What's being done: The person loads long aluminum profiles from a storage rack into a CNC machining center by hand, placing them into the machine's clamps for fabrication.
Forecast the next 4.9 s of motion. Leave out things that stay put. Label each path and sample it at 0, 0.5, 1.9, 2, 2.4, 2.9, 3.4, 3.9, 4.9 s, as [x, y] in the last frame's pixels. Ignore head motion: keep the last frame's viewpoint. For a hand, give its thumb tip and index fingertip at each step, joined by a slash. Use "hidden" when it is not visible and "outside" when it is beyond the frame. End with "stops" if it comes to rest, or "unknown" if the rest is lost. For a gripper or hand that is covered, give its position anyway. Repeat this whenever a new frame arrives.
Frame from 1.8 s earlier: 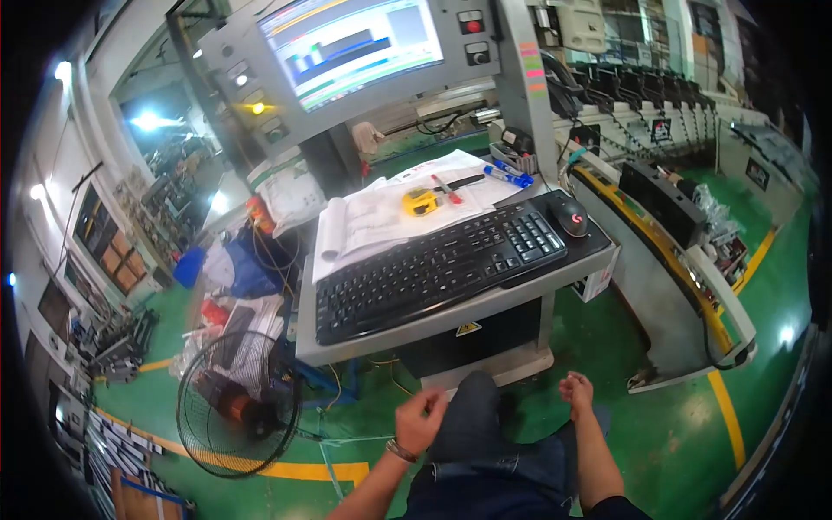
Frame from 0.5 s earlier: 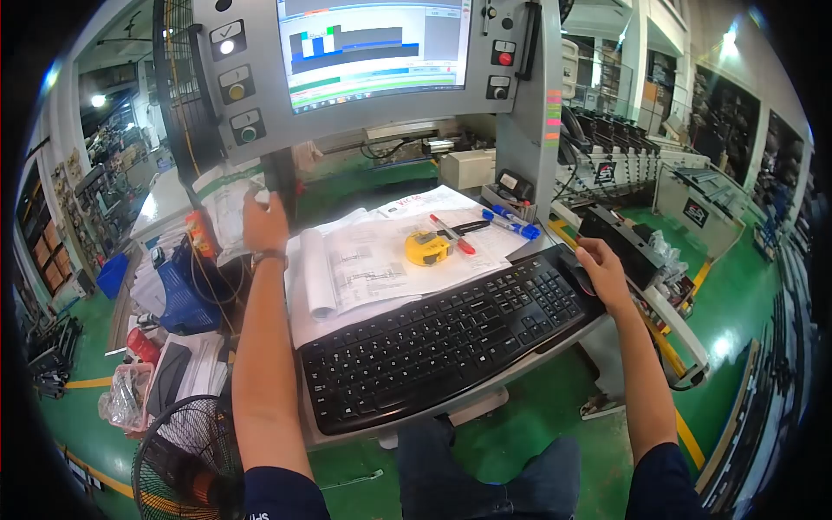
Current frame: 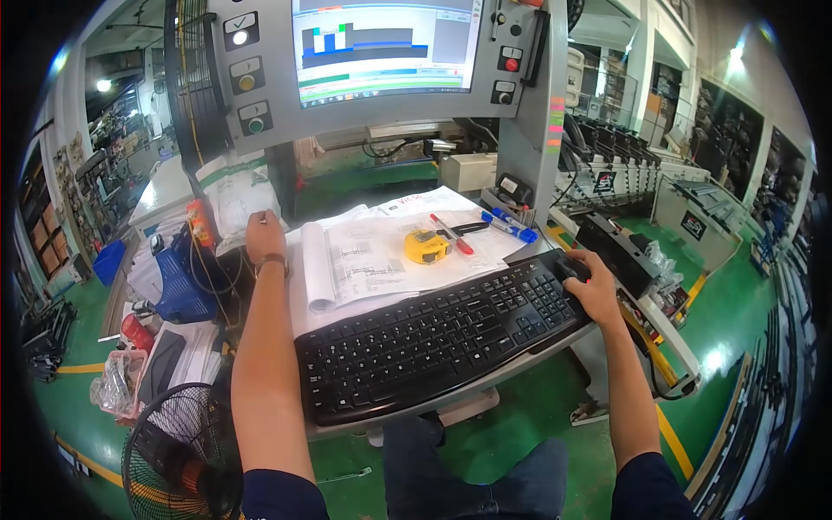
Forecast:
left hand: [269, 214]/[267, 215] [271, 228]/[264, 222] [256, 234]/[254, 225] [255, 233]/[254, 225] [256, 232]/[257, 225] stops

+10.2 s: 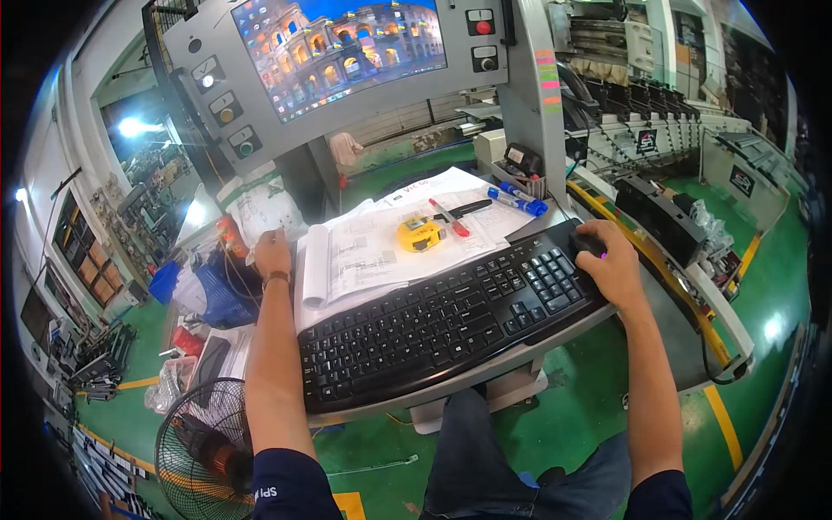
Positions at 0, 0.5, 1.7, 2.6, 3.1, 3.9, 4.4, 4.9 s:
right hand: [588, 255]/[587, 229] [589, 253]/[588, 229] [579, 248]/[583, 226] [588, 249]/[590, 227] [588, 248]/[590, 226] [586, 246]/[588, 223] [572, 267]/[568, 261] [587, 243]/[593, 217]

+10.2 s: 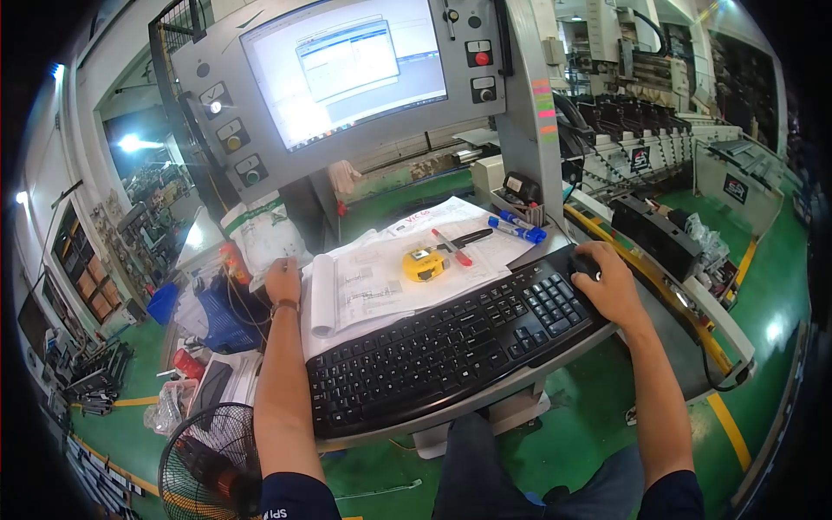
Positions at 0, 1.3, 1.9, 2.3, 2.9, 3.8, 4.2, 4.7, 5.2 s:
right hand: [582, 276]/[584, 251] [487, 333]/[492, 313] [559, 304]/[558, 299] [584, 267]/[588, 238] [581, 273]/[581, 250] stops

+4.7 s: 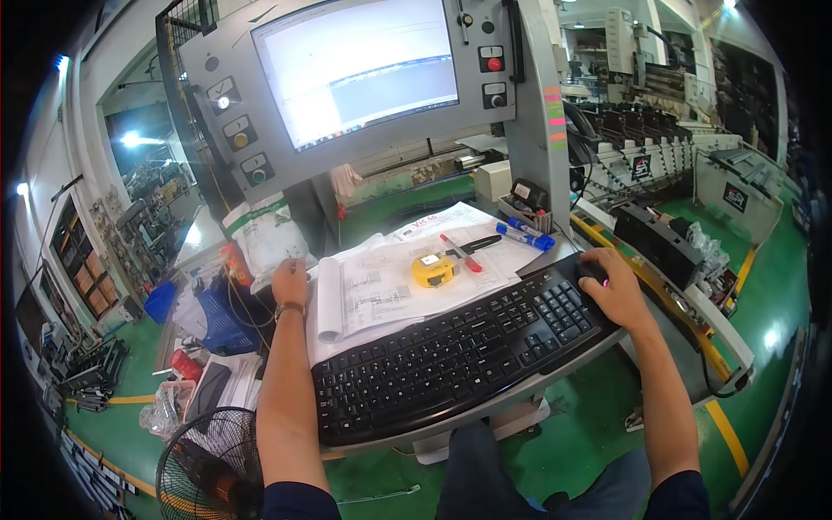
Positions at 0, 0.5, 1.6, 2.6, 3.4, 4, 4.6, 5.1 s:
right hand: [588, 281]/[589, 258] [588, 282]/[589, 261] [593, 283]/[593, 258] [596, 282]/[595, 257] [597, 280]/[597, 258] [594, 283]/[593, 258] [593, 283]/[592, 258] [588, 318]/[585, 299]

